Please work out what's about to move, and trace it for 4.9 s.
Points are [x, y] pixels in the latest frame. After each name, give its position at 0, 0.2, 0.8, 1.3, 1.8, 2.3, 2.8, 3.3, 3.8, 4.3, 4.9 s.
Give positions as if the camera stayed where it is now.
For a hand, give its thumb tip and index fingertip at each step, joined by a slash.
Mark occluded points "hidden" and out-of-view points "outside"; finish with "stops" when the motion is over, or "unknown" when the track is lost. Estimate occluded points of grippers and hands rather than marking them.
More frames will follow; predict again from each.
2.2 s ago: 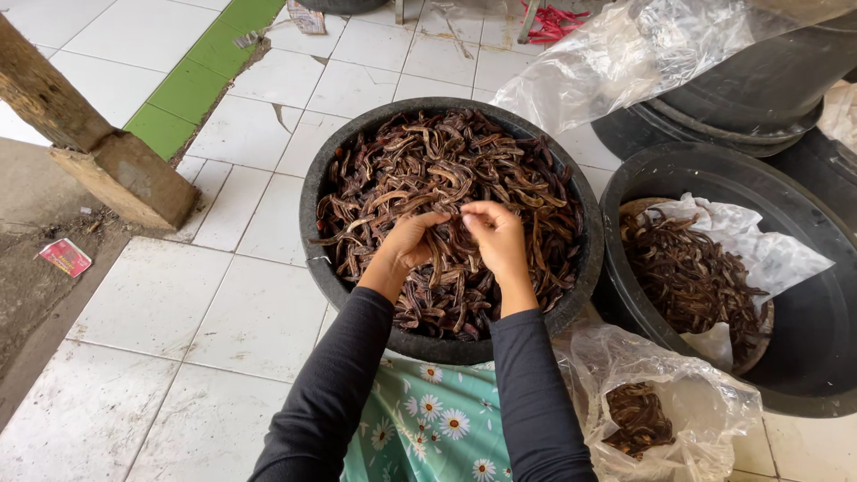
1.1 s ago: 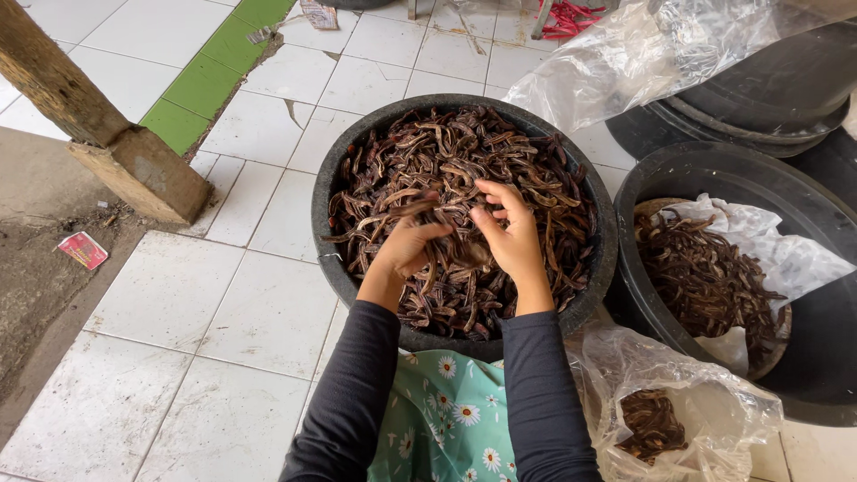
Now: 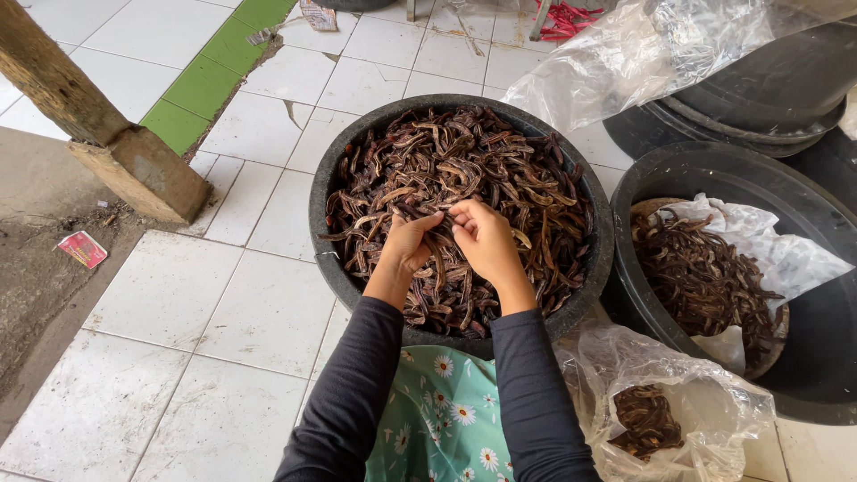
left hand: [436, 211]/[423, 208] [428, 205]/[423, 207] [431, 209]/[416, 191] [434, 207]/[422, 195] [433, 205]/[426, 195] [420, 201]/[415, 196] [422, 196]/[419, 190] [413, 196]/[401, 196] [409, 196]/[422, 201] [418, 205]/[417, 203] [424, 223]/[412, 207]
right hand: [455, 228]/[452, 216] [471, 215]/[466, 202] [451, 232]/[453, 202] [485, 203]/[480, 195] [488, 198]/[488, 190] [453, 230]/[457, 214] [467, 219]/[464, 215] [479, 214]/[474, 194] [445, 229]/[456, 203] [468, 224]/[465, 222] [448, 232]/[445, 220]

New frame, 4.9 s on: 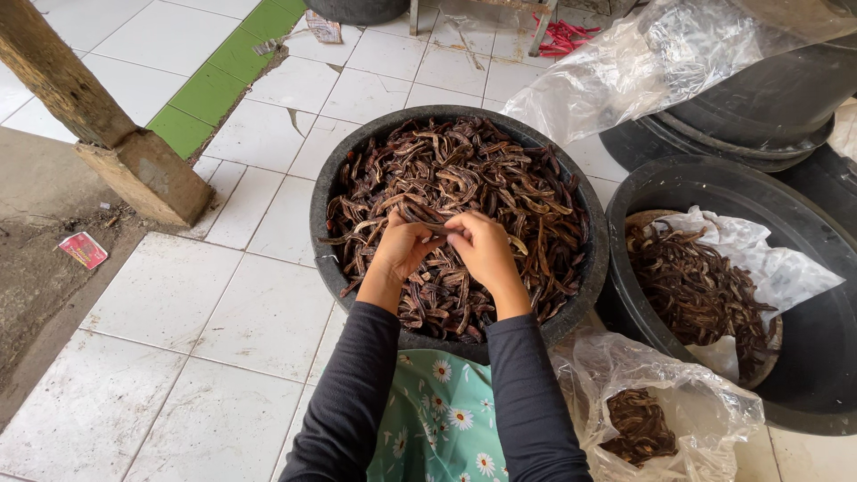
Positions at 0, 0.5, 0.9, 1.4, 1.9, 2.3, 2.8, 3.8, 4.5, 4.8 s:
bunch of dried brown strips: [426, 221] [431, 226] [435, 222] [436, 226] [416, 219] [441, 219] [409, 228] [436, 225] [390, 212] [398, 223]
left hand: [427, 228]/[416, 213] [435, 220]/[429, 198] [443, 222]/[436, 204] [444, 216]/[444, 210] [423, 204]/[421, 205] [452, 221]/[453, 217] [404, 196]/[405, 204] [449, 228]/[445, 215] [400, 217]/[391, 206] [395, 217]/[383, 191]
right hand: [450, 236]/[447, 225] [473, 216]/[503, 179] [452, 235]/[453, 214] [469, 217]/[466, 216] [491, 208]/[519, 181] [457, 218]/[460, 202] [473, 215]/[501, 175] [461, 231]/[448, 229] [498, 222]/[491, 208] [471, 238]/[469, 221]

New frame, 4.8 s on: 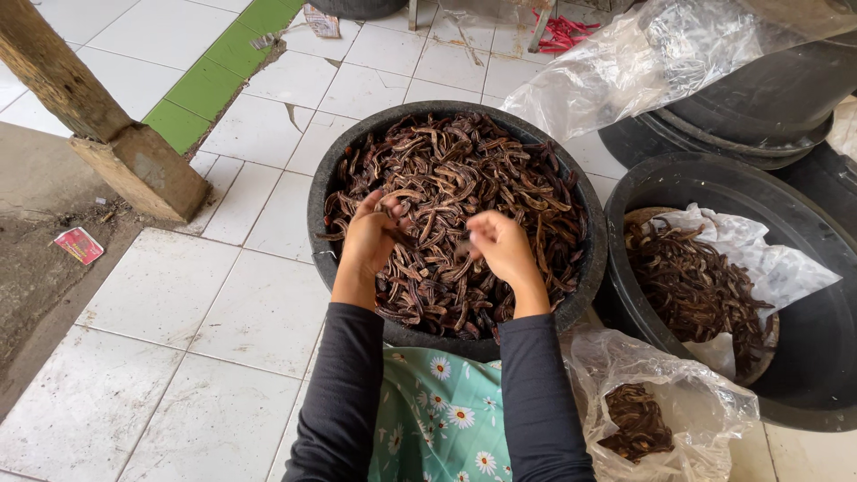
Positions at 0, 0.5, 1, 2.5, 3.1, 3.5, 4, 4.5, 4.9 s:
bunch of dried brown strips: [395, 221] [435, 217] hidden hidden hidden hidden hidden hidden hidden
bundle of long dried brown strips: [636, 420] [636, 420] [636, 420] [625, 418] [630, 409] [744, 406] [472, 217] [441, 211] [453, 218]
clear plastic bag: [655, 407] [655, 407] [655, 407] [664, 427] [670, 430] [660, 413] stops
left hand: [392, 215]/[380, 188] [433, 213]/[429, 193] [416, 195]/[410, 180] [590, 400]/[622, 347] [596, 396]/[627, 344] [601, 324]/[592, 290] [421, 216]/[464, 217] [450, 229]/[448, 222] [471, 237]/[463, 226]
right hand: [469, 236]/[467, 220] [446, 234]/[446, 222] [488, 217]/[493, 203] [570, 435]/[593, 377] [595, 410]/[614, 391] [737, 417]/[785, 408] [477, 259]/[463, 233] [477, 227]/[490, 205] [471, 227]/[478, 217]

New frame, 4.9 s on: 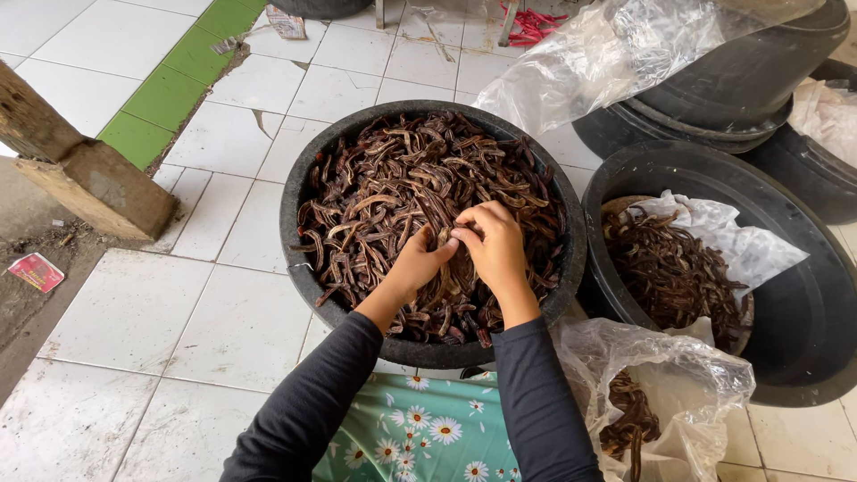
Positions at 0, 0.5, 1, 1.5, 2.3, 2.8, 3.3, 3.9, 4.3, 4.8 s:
bundle of long dried brown strips: [435, 221] [416, 223] [422, 224] [406, 226] [407, 221] [388, 212] [407, 216] [415, 221] [402, 226] [397, 227]
left hand: [455, 239]/[447, 227] [411, 215]/[416, 222] [451, 242]/[437, 222] [407, 218]/[406, 217] [418, 222]/[419, 220] [403, 214]/[396, 207] [424, 235]/[417, 217] [424, 251]/[415, 222] [416, 243]/[408, 224] [413, 237]/[408, 225]
right hand: [454, 230]/[460, 219] [493, 206]/[502, 203] [467, 230]/[465, 221] [495, 214]/[494, 208] [440, 244]/[439, 235] [430, 235]/[436, 213] [448, 222]/[444, 209] [461, 223]/[455, 214] [460, 213]/[482, 182] [472, 205]/[471, 200]

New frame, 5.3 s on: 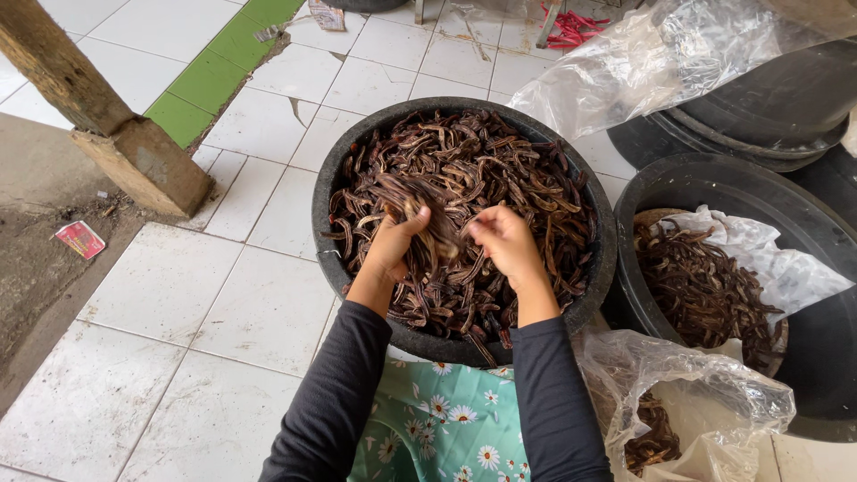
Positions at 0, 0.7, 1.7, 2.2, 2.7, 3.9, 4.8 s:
bundle of long dried brown strips: [420, 217] [427, 223] [450, 234] [441, 229] [430, 213] [436, 209] [441, 222]
left hand: [425, 207]/[426, 208] [402, 189]/[429, 195] [456, 274]/[461, 226] [455, 253]/[453, 224] [466, 236]/[446, 215] [454, 232]/[445, 212] [456, 233]/[453, 224]
right hand: [470, 227]/[471, 222] [442, 261]/[445, 238] [507, 203]/[507, 203] [544, 195]/[543, 192] [499, 206]/[498, 200] [472, 225]/[467, 215] [523, 191]/[528, 180]

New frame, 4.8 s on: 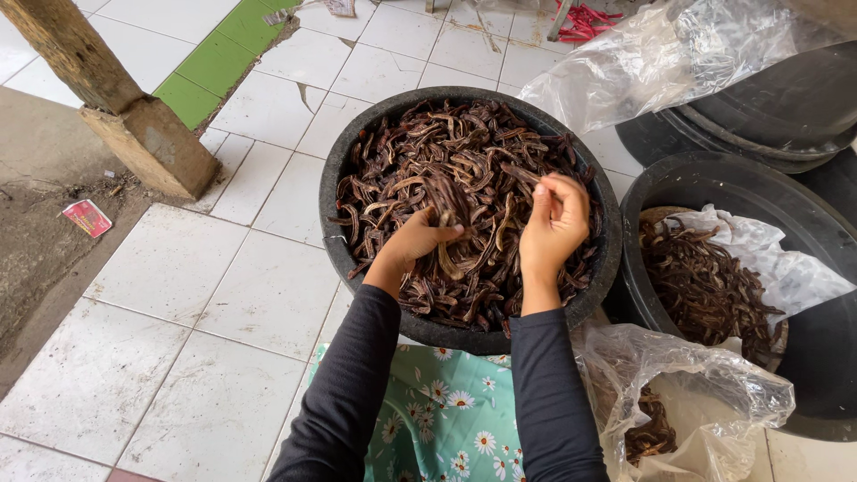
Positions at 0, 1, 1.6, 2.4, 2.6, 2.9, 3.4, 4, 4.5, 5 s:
bundle of long dried brown strips: [447, 214] [435, 207] [445, 217] [448, 221] [436, 215] [431, 204] [434, 206] [441, 201] [439, 198] [432, 205]
left hand: [462, 226]/[460, 217] [394, 172]/[431, 189] [416, 175]/[451, 183] [469, 241]/[466, 216] [454, 219]/[451, 209] [459, 240]/[448, 201] [457, 222]/[448, 207] [455, 242]/[457, 200] [459, 234]/[455, 201] [450, 234]/[447, 194]
right hand: [532, 184]/[538, 173] [477, 211]/[505, 178] [474, 210]/[473, 208] [509, 190]/[520, 167] [462, 229]/[470, 198] [461, 244]/[460, 224] [472, 219]/[486, 193] [468, 225]/[465, 223] [475, 230]/[469, 224] [517, 192]/[524, 175]

